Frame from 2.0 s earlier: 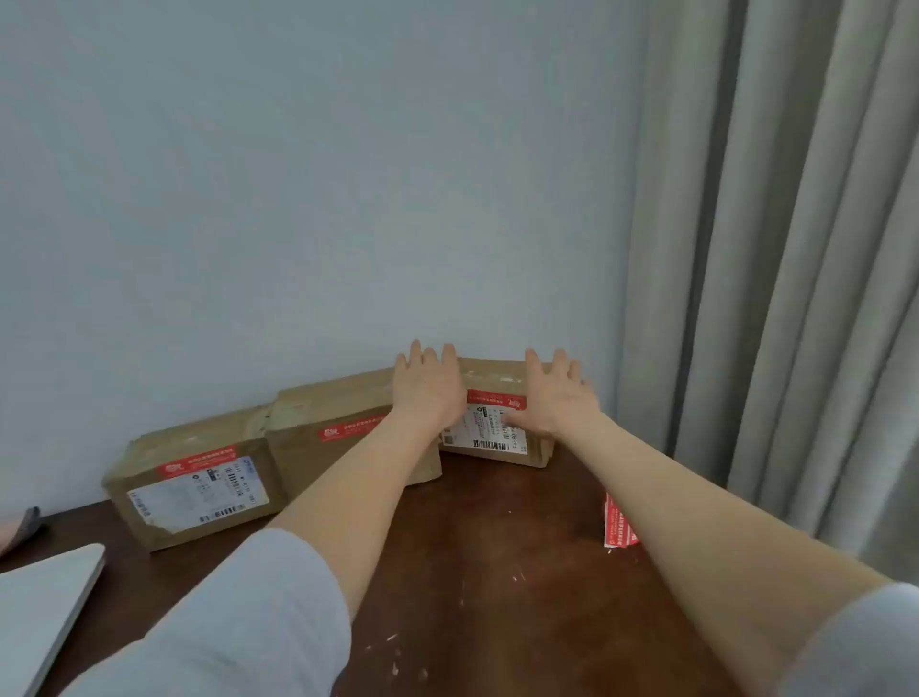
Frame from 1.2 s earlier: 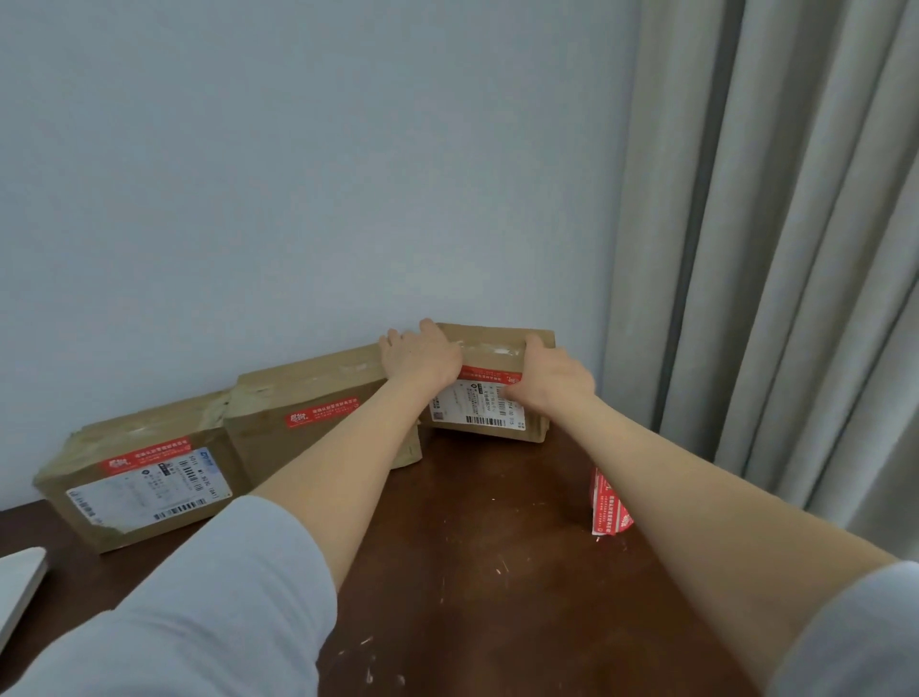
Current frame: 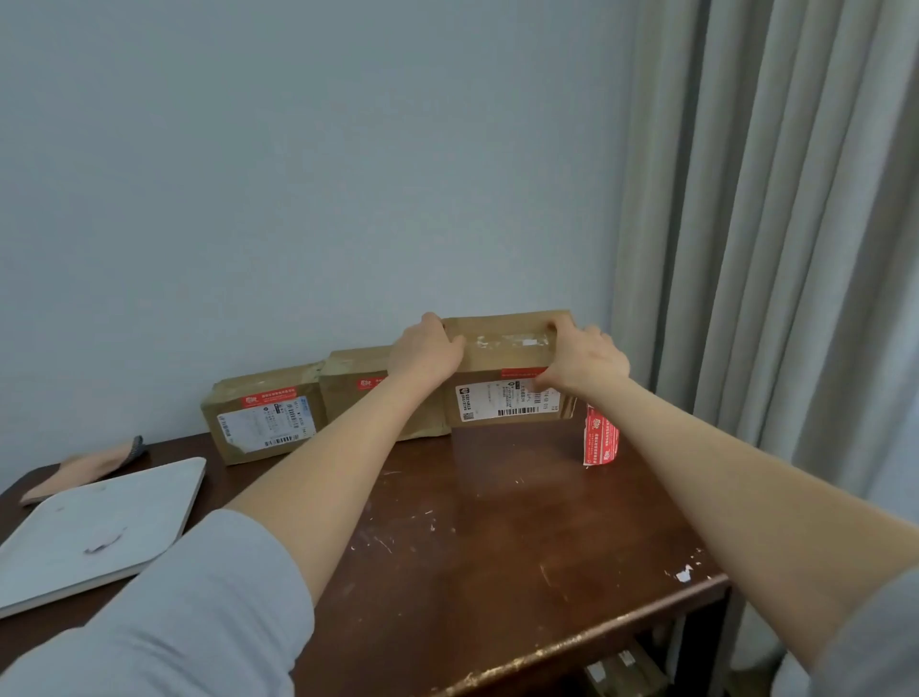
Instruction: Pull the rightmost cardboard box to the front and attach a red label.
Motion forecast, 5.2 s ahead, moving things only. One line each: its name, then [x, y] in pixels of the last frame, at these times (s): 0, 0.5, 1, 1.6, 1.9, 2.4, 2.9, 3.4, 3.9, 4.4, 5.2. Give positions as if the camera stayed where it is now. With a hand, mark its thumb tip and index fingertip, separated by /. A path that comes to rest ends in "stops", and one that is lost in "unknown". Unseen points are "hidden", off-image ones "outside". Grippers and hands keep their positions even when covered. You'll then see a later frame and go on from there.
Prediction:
small cardboard box with white shipping label: [507, 369] [478, 408] [476, 414] [477, 445] [479, 443] stops
red label strip: [515, 372] [490, 400] [490, 404] [492, 430] stops
left hand: [458, 333]/[438, 325] [421, 366]/[417, 375] [429, 380]/[423, 372] [483, 424]/[460, 405] [473, 433]/[470, 406] [452, 414]/[458, 401] [459, 411]/[462, 406] [456, 413]/[460, 415] [457, 410]/[458, 413] [460, 411]/[458, 419] [468, 417]/[462, 399]
right hand: [525, 387]/[549, 328] [495, 419]/[517, 366] [499, 413]/[511, 385] [500, 436]/[510, 405] [505, 435]/[514, 394] [505, 448]/[518, 397] [513, 444]/[514, 393] [506, 451]/[516, 391] stops

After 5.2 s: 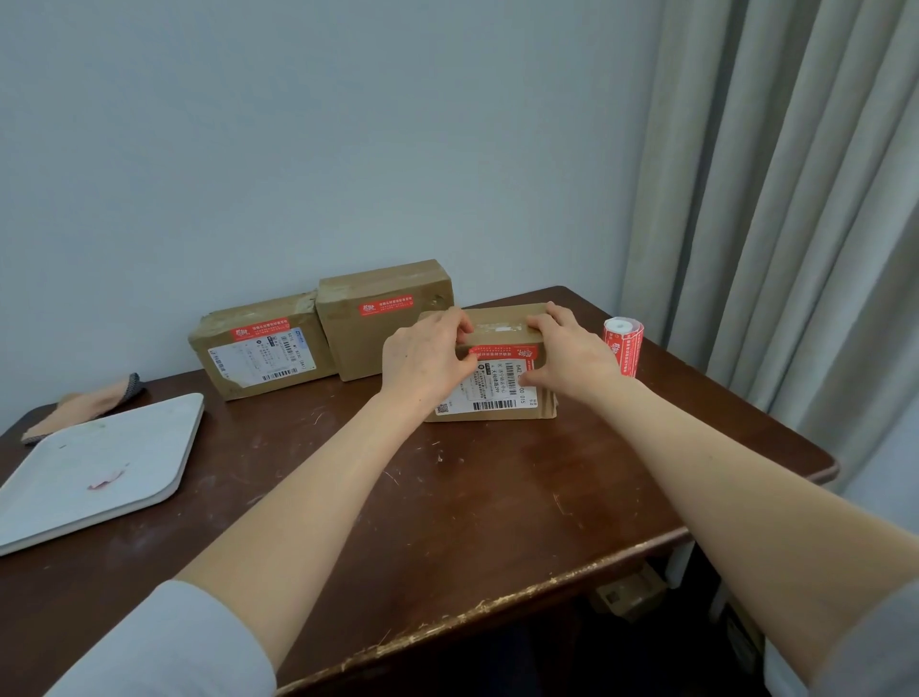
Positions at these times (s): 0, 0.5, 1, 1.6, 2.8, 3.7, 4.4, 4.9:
red label strip: [503, 352] [503, 352] [503, 352] [504, 351] [508, 351] [505, 354] [500, 360] [483, 321]
left hand: [475, 343]/[469, 324] [471, 338]/[470, 342] [471, 337]/[470, 347] [472, 340]/[470, 349] [480, 339]/[478, 350] [478, 347]/[480, 356] [474, 347]/[473, 353] [466, 321]/[467, 326]

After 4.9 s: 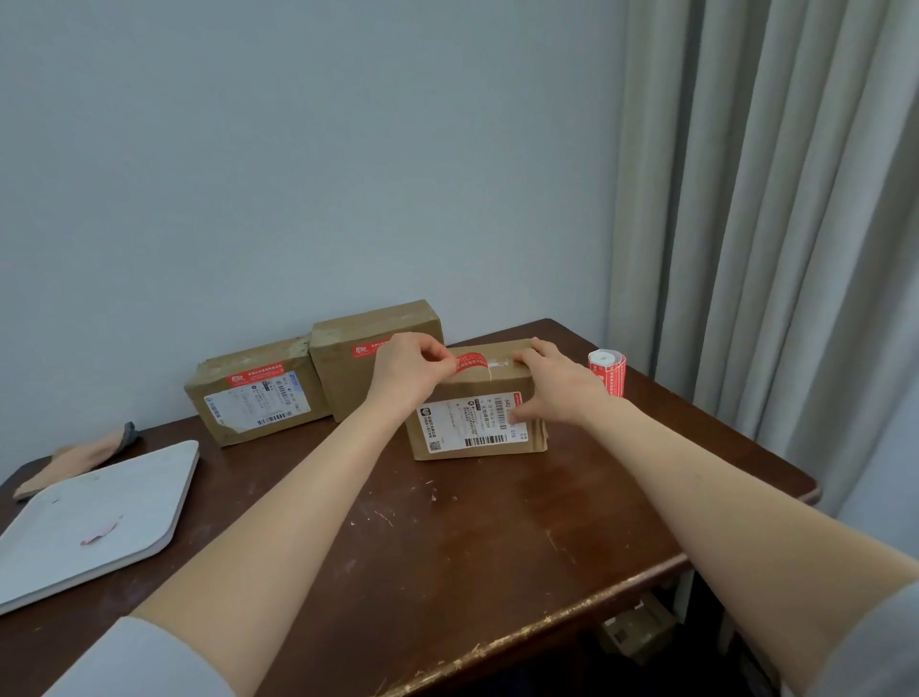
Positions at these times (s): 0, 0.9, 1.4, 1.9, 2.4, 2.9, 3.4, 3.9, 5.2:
red label strip: [471, 359] [471, 333] [478, 347] [472, 340] [467, 345] [467, 361] stops
left hand: [454, 361]/[455, 366] [447, 327]/[447, 327] [445, 340]/[441, 338] [468, 307]/[453, 328] [443, 341]/[446, 338] [449, 356]/[436, 333] [447, 359]/[436, 329] [440, 359]/[433, 336] [469, 400]/[451, 359]
right hand: [507, 419]/[515, 348] [488, 327]/[499, 340] [498, 342]/[506, 350] [491, 336]/[498, 340] [486, 338]/[495, 340] [487, 348]/[495, 350] [502, 353]/[504, 353] [501, 351]/[505, 346] [469, 403]/[492, 360]

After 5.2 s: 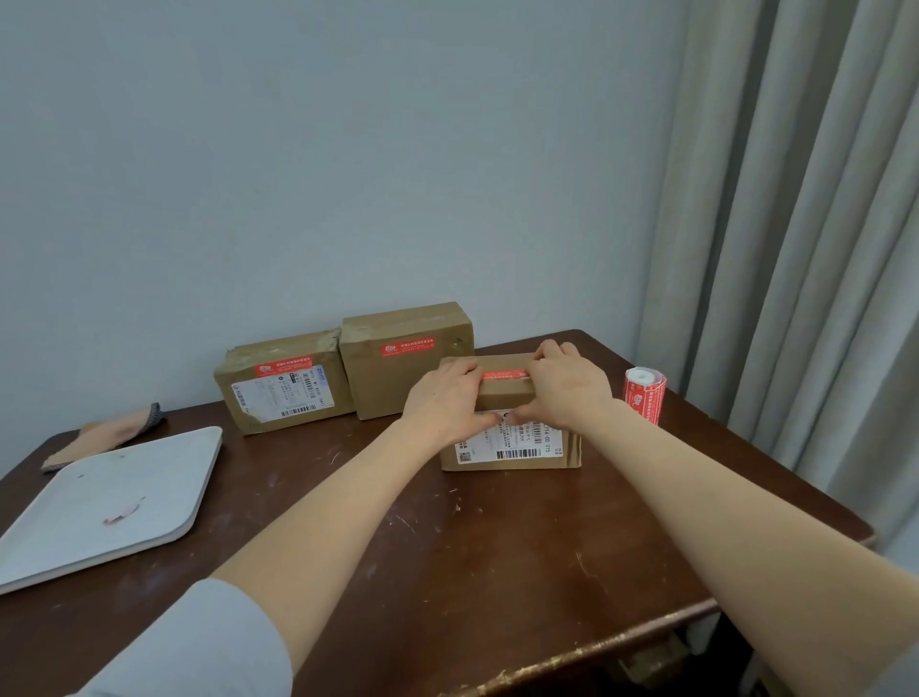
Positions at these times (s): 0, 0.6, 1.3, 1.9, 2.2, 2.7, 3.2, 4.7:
right hand: [501, 413]/[526, 370] [505, 414]/[511, 375] [509, 415]/[516, 354] [505, 421]/[520, 370] [515, 421]/[539, 380] [513, 416]/[507, 368] [523, 418]/[538, 375] [522, 416]/[539, 372]

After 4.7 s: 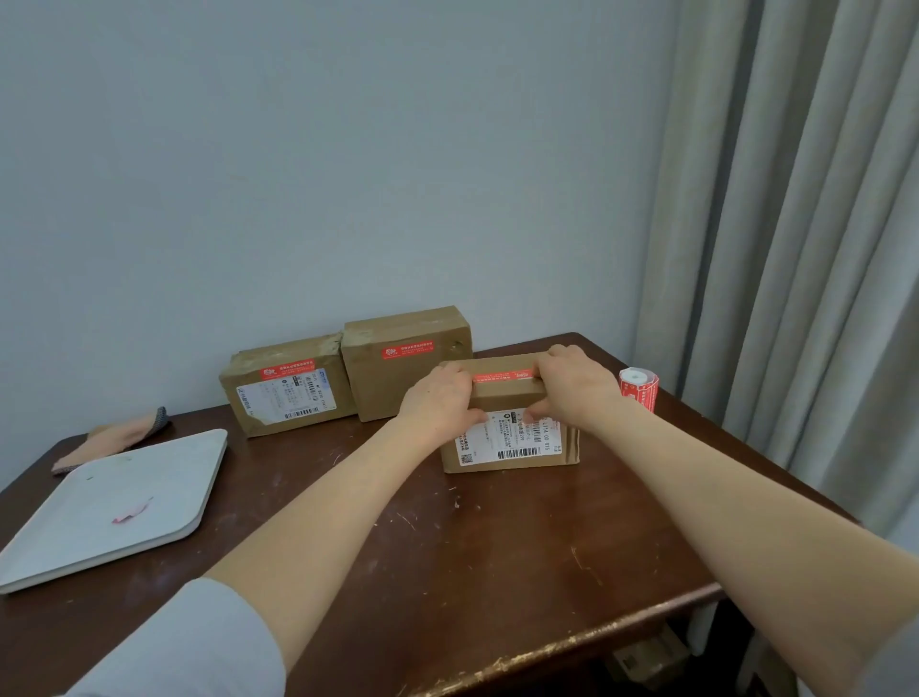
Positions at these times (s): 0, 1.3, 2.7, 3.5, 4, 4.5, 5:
small cardboard box with white shipping label: [508, 412] [493, 385] [499, 411] [496, 419] [499, 397] [502, 393] [505, 380]
left hand: [494, 409]/[474, 374] [450, 342]/[452, 351] [434, 371]/[422, 349] [435, 364]/[424, 350] [446, 356]/[441, 353] [454, 351]/[460, 341] [469, 328]/[464, 323]
right hand: [518, 415]/[534, 373] [553, 337]/[566, 360] [581, 374]/[565, 379] [542, 372]/[566, 358] [563, 366]/[556, 361] [572, 353]/[559, 371] [505, 308]/[513, 348]

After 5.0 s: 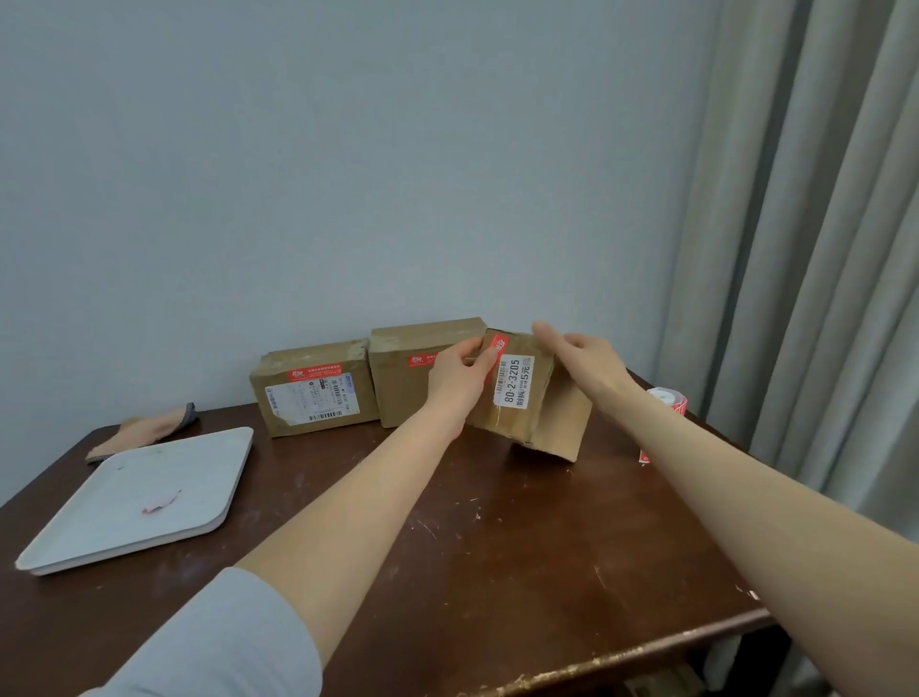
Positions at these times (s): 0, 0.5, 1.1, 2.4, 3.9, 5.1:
small cardboard box with white shipping label: [533, 394] [542, 388] [537, 394] [542, 413] stops
left hand: [499, 340]/[493, 335] [516, 335]/[504, 313] [512, 355]/[510, 330] [491, 412]/[501, 402] [505, 409]/[502, 413] [508, 411]/[505, 415]
right hand: [536, 322]/[542, 362] [553, 317]/[549, 325] [540, 342]/[544, 342] [542, 382]/[540, 405] [545, 383]/[544, 398] [548, 383]/[545, 396]

